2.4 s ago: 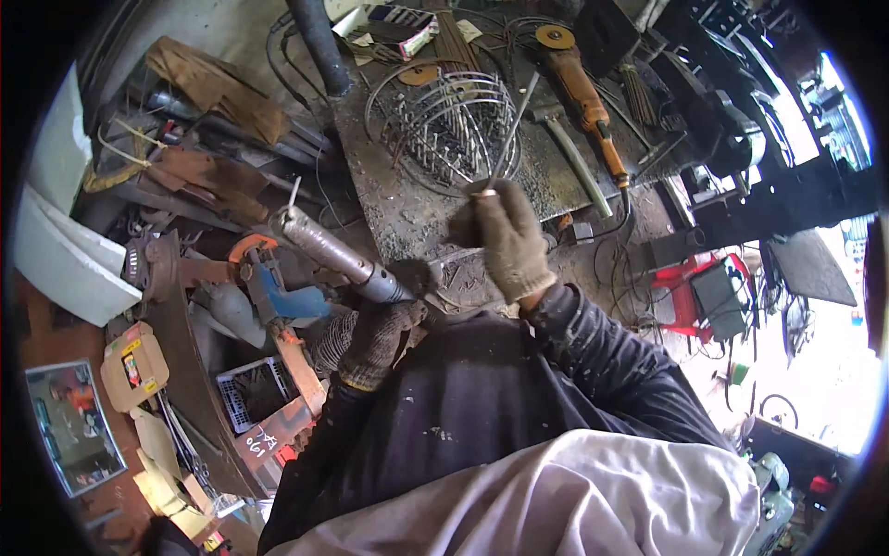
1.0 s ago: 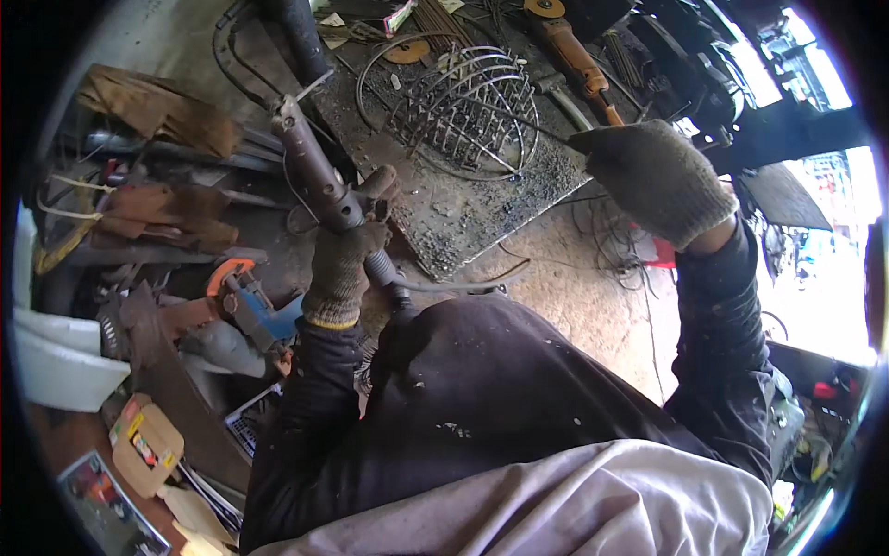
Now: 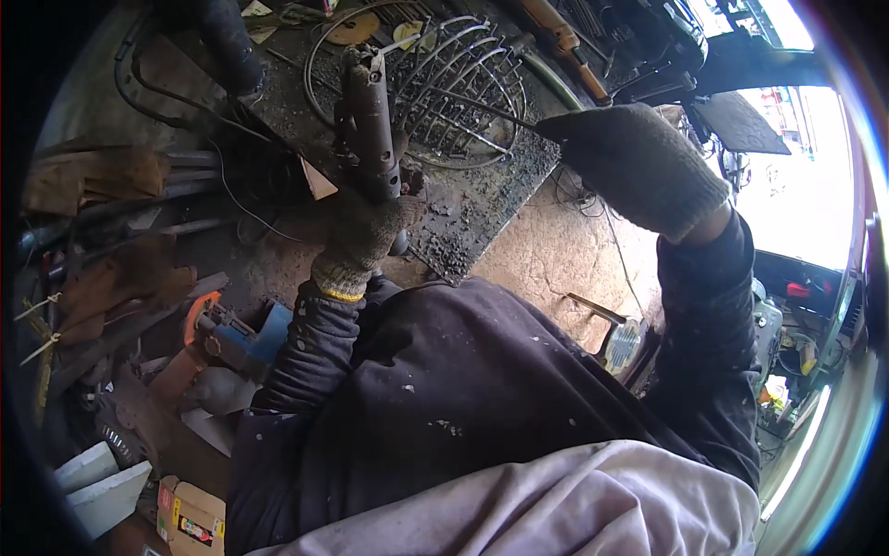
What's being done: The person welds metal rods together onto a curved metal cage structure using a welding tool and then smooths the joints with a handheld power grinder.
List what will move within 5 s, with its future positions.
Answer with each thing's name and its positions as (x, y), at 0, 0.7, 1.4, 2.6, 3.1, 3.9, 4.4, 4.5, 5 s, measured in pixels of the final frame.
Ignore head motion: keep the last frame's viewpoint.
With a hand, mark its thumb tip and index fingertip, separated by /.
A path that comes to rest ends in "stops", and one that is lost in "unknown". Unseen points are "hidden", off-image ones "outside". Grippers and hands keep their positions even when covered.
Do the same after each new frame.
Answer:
welding electrode holder: (372, 128) (381, 126) (309, 163) (294, 224) (344, 190) (360, 166) stops
thin metal rod: (489, 110) (481, 114) (485, 119) (486, 121) (486, 122) (486, 121) (486, 121) (486, 122) (496, 128)
left hand: (417, 206)/(396, 148) (418, 205)/(400, 186) (390, 235)/(386, 181) (294, 264)/(306, 252) (369, 261)/(352, 232) (381, 236)/(361, 219) (381, 236)/(361, 218) (383, 238)/(364, 221) (383, 238)/(370, 222)
right hand: (576, 151)/(541, 129) (565, 170)/(538, 142) (559, 176)/(539, 147) (566, 184)/(543, 154) (565, 180)/(543, 152) (560, 181)/(540, 152) (561, 180)/(540, 151) (561, 180)/(539, 151) (561, 189)/(550, 166)

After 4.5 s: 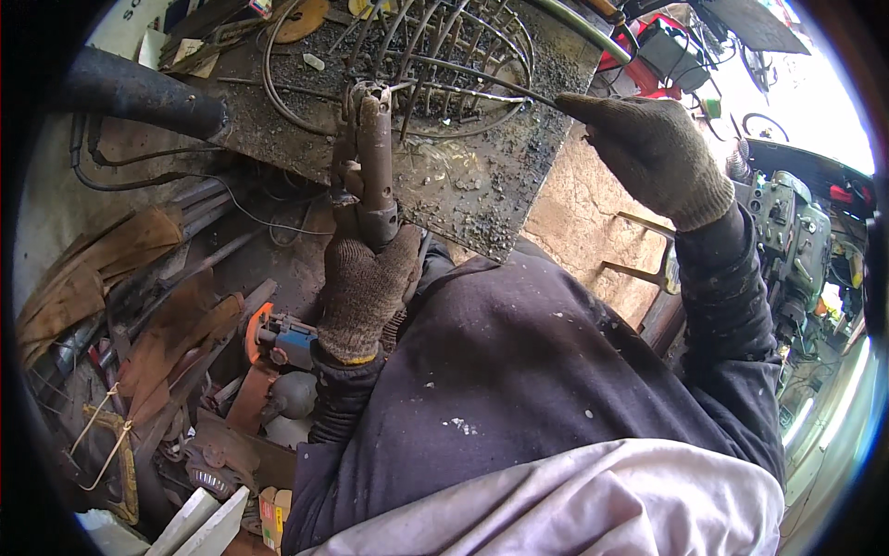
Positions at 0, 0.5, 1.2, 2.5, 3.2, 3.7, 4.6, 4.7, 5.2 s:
welding electrode holder: (374, 160) (372, 157) (369, 152) (373, 157) (373, 162) (332, 163) (382, 156) stops
thin metal rod: (492, 79) (506, 84) (525, 92) (491, 76) (521, 88) (485, 80) (493, 78) (492, 77) (525, 90)
left hand: (414, 231)/(389, 216) (414, 232)/(396, 217) (412, 232)/(395, 216) (415, 227)/(398, 226) (411, 234)/(395, 213) (372, 232)/(365, 214) (416, 229)/(397, 211) (418, 227)/(397, 209) (419, 230)/(401, 224)
right hand: (598, 132)/(565, 101) (599, 140)/(581, 115) (593, 132)/(572, 107) (596, 129)/(566, 100) (593, 128)/(567, 99) (590, 127)/(555, 94) (593, 129)/(563, 101) stops

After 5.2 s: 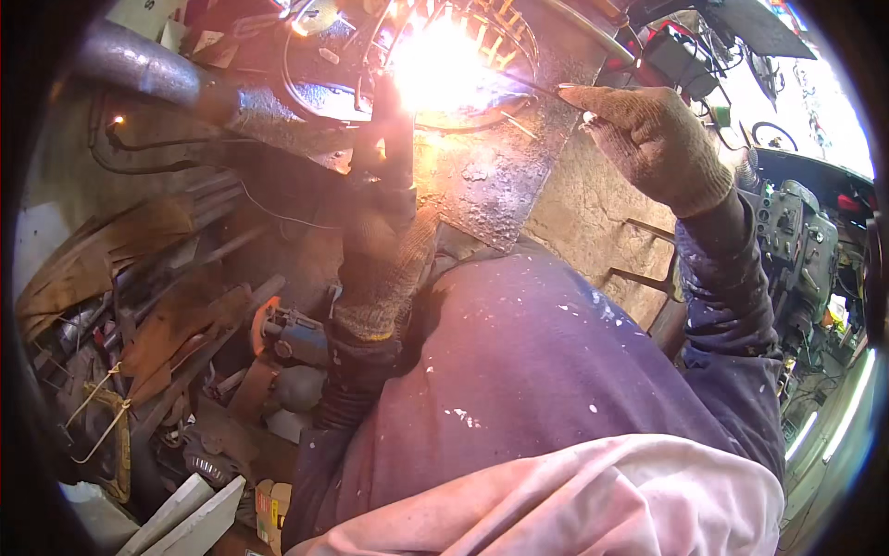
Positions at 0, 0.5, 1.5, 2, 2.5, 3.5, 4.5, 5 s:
welding electrode holder: (392, 150) (313, 166) (274, 237) (274, 305) (283, 308) (265, 292) (263, 291) (263, 309)
thin metal rod: (522, 81) (500, 73) (332, 192) (362, 263) (371, 266) (346, 266) (344, 267) (340, 276)
metal-handled hammer: (586, 26) (586, 26) (586, 26) (586, 26) (581, 10) (433, 177) (450, 182) (581, 71)
left hand: (421, 221)/(404, 215) (383, 223)/(363, 196) (377, 246)/(349, 193) (362, 286)/(313, 256) (371, 283)/(321, 257) (324, 287)/(294, 261) (330, 285)/(297, 257) (343, 299)/(300, 264)
right hand: (591, 118)/(563, 93) (594, 121)/(563, 92) (454, 238)/(426, 209) (572, 17)/outside (597, 44)/(605, 38) (475, 221)/(489, 205) (500, 208)/(509, 189) (589, 120)/(586, 112)

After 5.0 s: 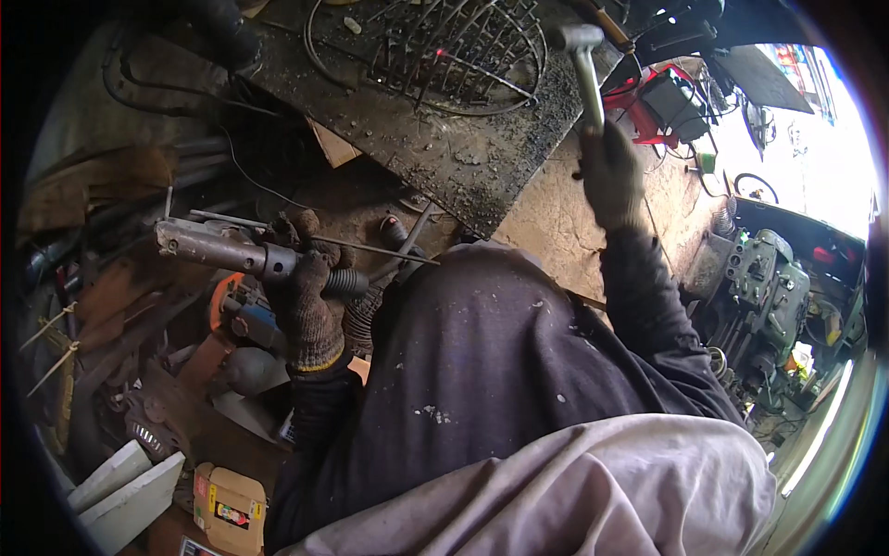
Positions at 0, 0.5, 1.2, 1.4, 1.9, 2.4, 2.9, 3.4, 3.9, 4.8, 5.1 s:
welding electrode holder: (233, 253) (249, 221) (480, 135) (640, 102) (720, 80) (731, 26) (702, 19) hidden hidden hidden hidden
thin metal rod: (317, 238) (346, 212) (541, 53) (571, 37) (582, 55) (582, 55) (582, 55) (582, 55) (582, 55) hidden hidden
metal-handled hammer: (586, 83) (572, 72) stops
orange angle grinder: (608, 24) (608, 24) (608, 24) (608, 24) (608, 24) (608, 24) (608, 24) (608, 24) outside (589, 144) (561, 200)
left hand: (317, 258)/(281, 216) (377, 249)/(324, 191) (565, 205)/(522, 151) (663, 175)/(621, 121) (754, 185)/(733, 140) (602, 161)/(580, 137) (555, 194)/(539, 171) (563, 181)/(554, 186) (554, 218)/(541, 210) (644, 209)/(604, 163) (592, 275)/(582, 225)
right hand: (585, 131)/(583, 126) (542, 104)/(556, 78) (594, 75)/(591, 75) (592, 89)/(599, 59) (712, 130)/(698, 110) (706, 24)/(725, 37) (670, 20)/(698, 28) (657, 53)/(671, 35) (563, 20)/(563, 11) (593, 261)/(624, 228) (558, 358)/(553, 311)

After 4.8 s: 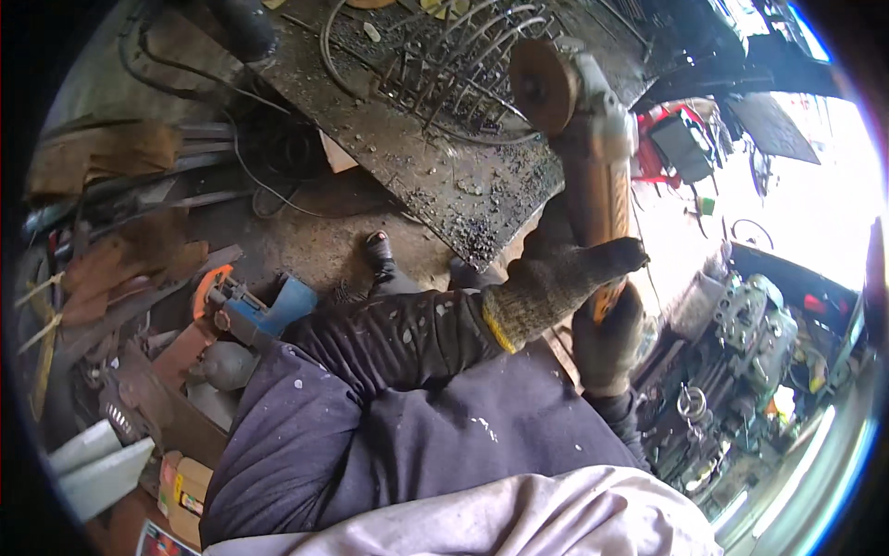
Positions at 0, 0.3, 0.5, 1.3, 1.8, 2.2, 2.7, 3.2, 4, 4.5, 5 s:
orange angle grinder: (594, 188) (557, 239) (521, 244) (481, 267) (481, 269) (477, 260) (472, 255) (465, 250) (464, 248) (462, 242) (460, 238)
left hand: (643, 261)/(607, 207) (580, 321)/(576, 267) (553, 322)/(543, 271) (495, 347)/(504, 304) (486, 359)/(483, 307) (489, 344)/(490, 287) (488, 342)/(491, 283) (484, 336)/(489, 283) (477, 328)/(473, 275) (476, 311)/(493, 281) (474, 313)/(483, 274)
right hand: (582, 303)/(618, 273) (535, 396)/(536, 349) (512, 390)/(523, 347) (445, 411)/(488, 364) (444, 405)/(487, 361) (450, 398)/(479, 364) (450, 394)/(479, 357) (446, 393)/(483, 343) (445, 390)/(486, 345) (441, 389)/(484, 343) (438, 387)/(479, 340)

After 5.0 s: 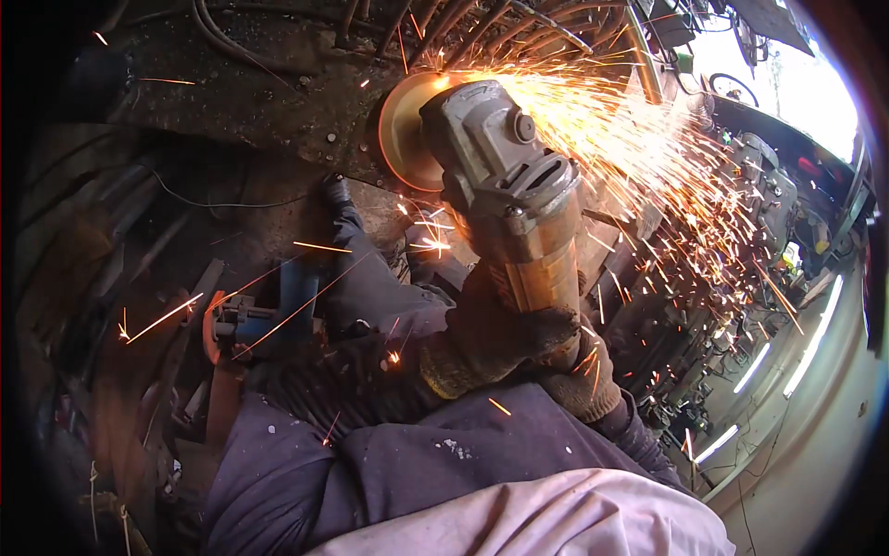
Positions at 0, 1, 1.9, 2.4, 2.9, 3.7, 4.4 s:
orange angle grinder: (520, 222) (506, 239) (508, 236) (506, 235) (508, 235) (504, 227) (496, 227)
left hand: (572, 322)/(554, 255) (549, 340)/(527, 259) (543, 338)/(520, 252) (539, 334)/(519, 254) (538, 326)/(513, 256) (550, 329)/(517, 240) (533, 332)/(519, 245)
right hand: (523, 370)/(546, 303) (509, 367)/(529, 307) (498, 370)/(527, 306) (491, 369)/(518, 303) (500, 365)/(525, 303) (500, 364)/(529, 299) (489, 368)/(520, 301)

